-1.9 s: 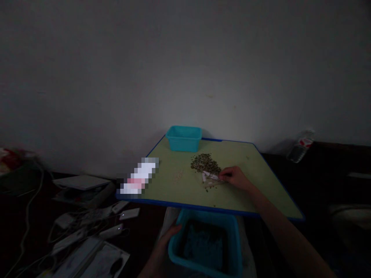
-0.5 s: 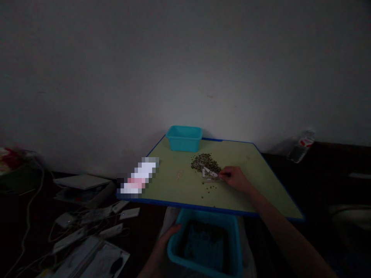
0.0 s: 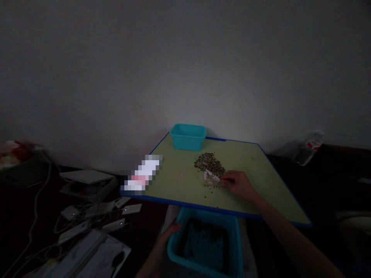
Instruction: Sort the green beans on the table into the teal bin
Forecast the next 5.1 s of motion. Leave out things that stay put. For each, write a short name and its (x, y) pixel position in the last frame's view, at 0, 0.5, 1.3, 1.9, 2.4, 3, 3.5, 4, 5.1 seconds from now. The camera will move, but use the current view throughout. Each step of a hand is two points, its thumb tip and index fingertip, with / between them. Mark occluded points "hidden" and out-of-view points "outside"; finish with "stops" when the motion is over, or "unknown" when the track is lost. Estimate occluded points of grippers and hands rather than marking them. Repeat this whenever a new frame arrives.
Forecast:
clear plastic triangle ruler: (211, 179) (210, 193) (214, 177) (213, 172) stops
right hand: (223, 180)/(219, 182) (223, 197)/(219, 199) (227, 184)/(224, 185) (225, 177)/(221, 177) stops

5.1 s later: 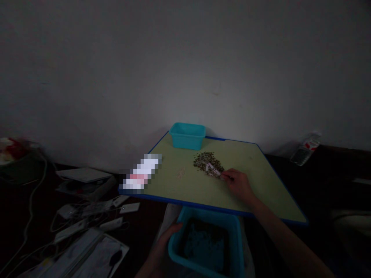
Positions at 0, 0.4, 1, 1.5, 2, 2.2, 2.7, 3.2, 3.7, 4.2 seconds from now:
clear plastic triangle ruler: (212, 171) (207, 173) (218, 182) (206, 179) (227, 178) (226, 185) (209, 185) (210, 171) stops
right hand: (224, 175)/(219, 175) (220, 177)/(215, 178) (240, 193)/(232, 187) (221, 186)/(215, 183) (238, 185)/(235, 187) (238, 189)/(237, 193) (221, 188)/(223, 193) (221, 173)/(219, 176) (223, 172)/(219, 172) (223, 173)/(219, 173)

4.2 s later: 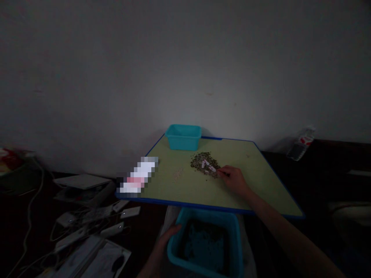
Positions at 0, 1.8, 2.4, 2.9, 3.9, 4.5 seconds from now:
clear plastic triangle ruler: (208, 168) (206, 171) (207, 173) (207, 174) stops

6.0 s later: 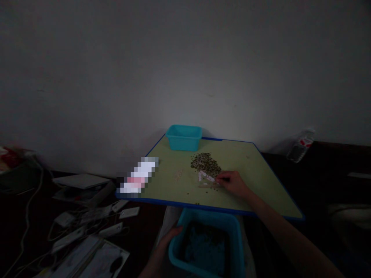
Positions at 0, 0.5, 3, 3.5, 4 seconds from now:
clear plastic triangle ruler: (205, 180) (205, 181) (212, 168) (208, 171) (200, 174)
right hand: (218, 180)/(215, 182) (217, 181)/(215, 184) (224, 172)/(221, 173) (220, 175)/(216, 176) (212, 177)/(208, 178)

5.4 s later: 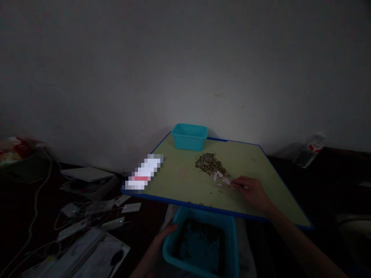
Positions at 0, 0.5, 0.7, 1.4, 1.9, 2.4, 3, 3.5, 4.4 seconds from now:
clear plastic triangle ruler: (221, 180) (210, 192) (208, 195) (198, 192) (203, 187) (228, 163) (230, 165) (226, 165) (221, 168)
right hand: (233, 184)/(229, 186) (224, 196)/(220, 199) (222, 200)/(218, 205) (212, 197)/(208, 200) (219, 191)/(214, 192) (238, 169)/(234, 167) (238, 170)/(235, 168) (236, 171)/(232, 170) (232, 174)/(228, 173)

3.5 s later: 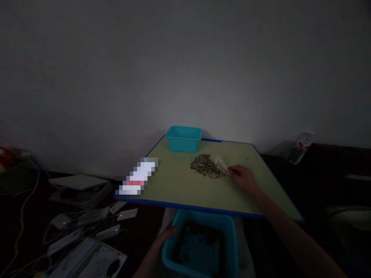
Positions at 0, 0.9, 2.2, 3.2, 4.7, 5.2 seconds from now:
clear plastic triangle ruler: (221, 165) (216, 169) (214, 172) stops
right hand: (231, 171)/(227, 170) (227, 174)/(223, 173) (224, 177)/(221, 176) stops

